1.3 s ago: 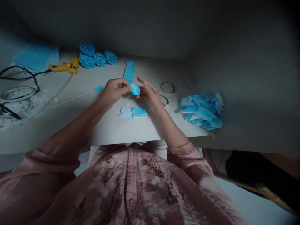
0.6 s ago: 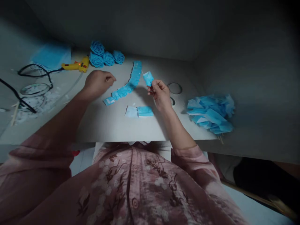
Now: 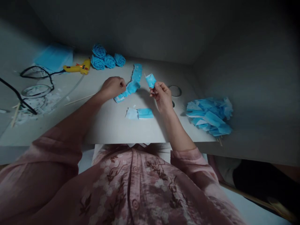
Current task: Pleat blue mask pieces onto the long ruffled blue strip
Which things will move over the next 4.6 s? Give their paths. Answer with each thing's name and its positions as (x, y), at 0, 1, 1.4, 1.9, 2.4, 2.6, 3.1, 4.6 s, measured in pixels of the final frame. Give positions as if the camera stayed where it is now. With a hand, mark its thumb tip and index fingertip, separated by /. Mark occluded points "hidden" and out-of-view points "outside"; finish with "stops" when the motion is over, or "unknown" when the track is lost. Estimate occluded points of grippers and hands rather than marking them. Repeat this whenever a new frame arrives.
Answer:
small blue mask piece: (150, 81) (134, 104) (147, 96) (145, 90) (143, 93) (143, 96) (136, 98) (138, 95)
left hand: (122, 89)/(123, 90) (132, 88)/(129, 88) (134, 88)/(131, 89) (135, 86)/(133, 88) (138, 92)/(137, 94) (138, 89)/(137, 91) stops
right hand: (154, 81)/(154, 87) (136, 102)/(138, 104) (149, 93)/(150, 97) (146, 89)/(148, 92) (146, 91)/(148, 94) (146, 93)/(148, 96) (138, 96)/(141, 99) (140, 92)/(142, 96)

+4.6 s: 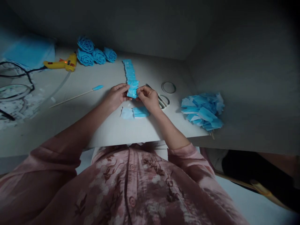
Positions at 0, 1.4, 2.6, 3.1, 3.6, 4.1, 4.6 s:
long ruffled blue strip: (130, 75) (129, 74) (130, 76) (131, 76) (130, 86) (130, 67) (129, 73)
left hand: (132, 87)/(129, 88) (126, 82)/(122, 79) (127, 86)/(125, 83) (129, 88)/(126, 87) (119, 66)/(126, 74) (113, 38)/(119, 53) (128, 81)/(126, 91)
right hand: (134, 90)/(136, 94) (139, 85)/(139, 77) (149, 81)/(150, 90) (138, 87)/(141, 93) (142, 95)/(140, 97) (129, 85)/(136, 88) (130, 87)/(135, 89)

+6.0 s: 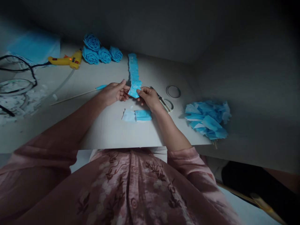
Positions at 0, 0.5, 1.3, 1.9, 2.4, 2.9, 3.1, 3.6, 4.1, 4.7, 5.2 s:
small blue mask piece with white tape: (152, 108) (152, 108) (152, 108) (152, 108) (152, 106) (147, 102) (142, 95) (140, 89) (146, 86) (135, 91) (136, 95)
square blue mask piece: (143, 115) (143, 115) (143, 115) (143, 115) (143, 115) (138, 113) (135, 109) (134, 103) (143, 112) (146, 113) (146, 113)
left hand: (132, 81)/(131, 91) (131, 91)/(130, 92) (134, 91)/(130, 93) (133, 89)/(129, 92) (130, 87)/(127, 92) (128, 82)/(130, 87) (134, 84)/(135, 91) (139, 97)/(133, 96) (142, 94)/(142, 98) (137, 94)/(132, 96) (136, 98)/(130, 99)
right hand: (131, 88)/(136, 94) (129, 91)/(134, 93) (129, 89)/(138, 97) (155, 101)/(152, 101) (154, 101)/(152, 103) (146, 98)/(149, 98) (140, 89)/(143, 84) (140, 81)/(141, 80) (151, 78)/(148, 77) (140, 85)/(138, 80) (139, 88)/(136, 80)

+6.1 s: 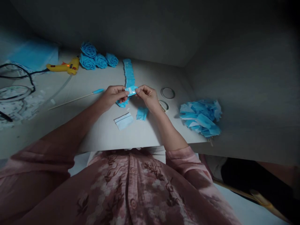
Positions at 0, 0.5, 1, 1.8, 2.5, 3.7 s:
right hand: (135, 88)/(137, 94) (135, 88)/(135, 95) (132, 94)/(133, 97) stops

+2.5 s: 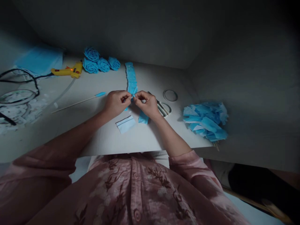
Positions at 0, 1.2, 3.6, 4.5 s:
small blue mask piece with white tape: (133, 94) (133, 91) (133, 88) (128, 98)
right hand: (133, 98)/(135, 101) (133, 96)/(136, 98) (135, 92)/(138, 95) (130, 97)/(131, 98)

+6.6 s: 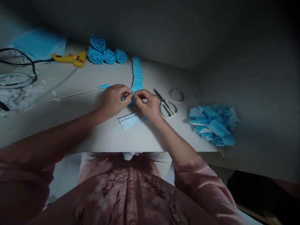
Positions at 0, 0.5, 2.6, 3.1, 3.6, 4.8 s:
long ruffled blue strip: (137, 77) (137, 77) (137, 77) (139, 85) (139, 77) (139, 77)
small blue mask piece with white tape: (133, 96) (133, 96) (146, 82) (147, 80) (147, 84) (139, 100)
left hand: (128, 96)/(129, 98) (128, 95)/(130, 98) (122, 91)/(120, 98) (126, 98)/(125, 100) (137, 90)/(133, 91) (136, 95)/(136, 87)
right hand: (134, 96)/(133, 99) (135, 95)/(134, 98) (150, 81)/(148, 78) (150, 80)/(149, 80) (148, 83)/(150, 85) (139, 100)/(146, 95)

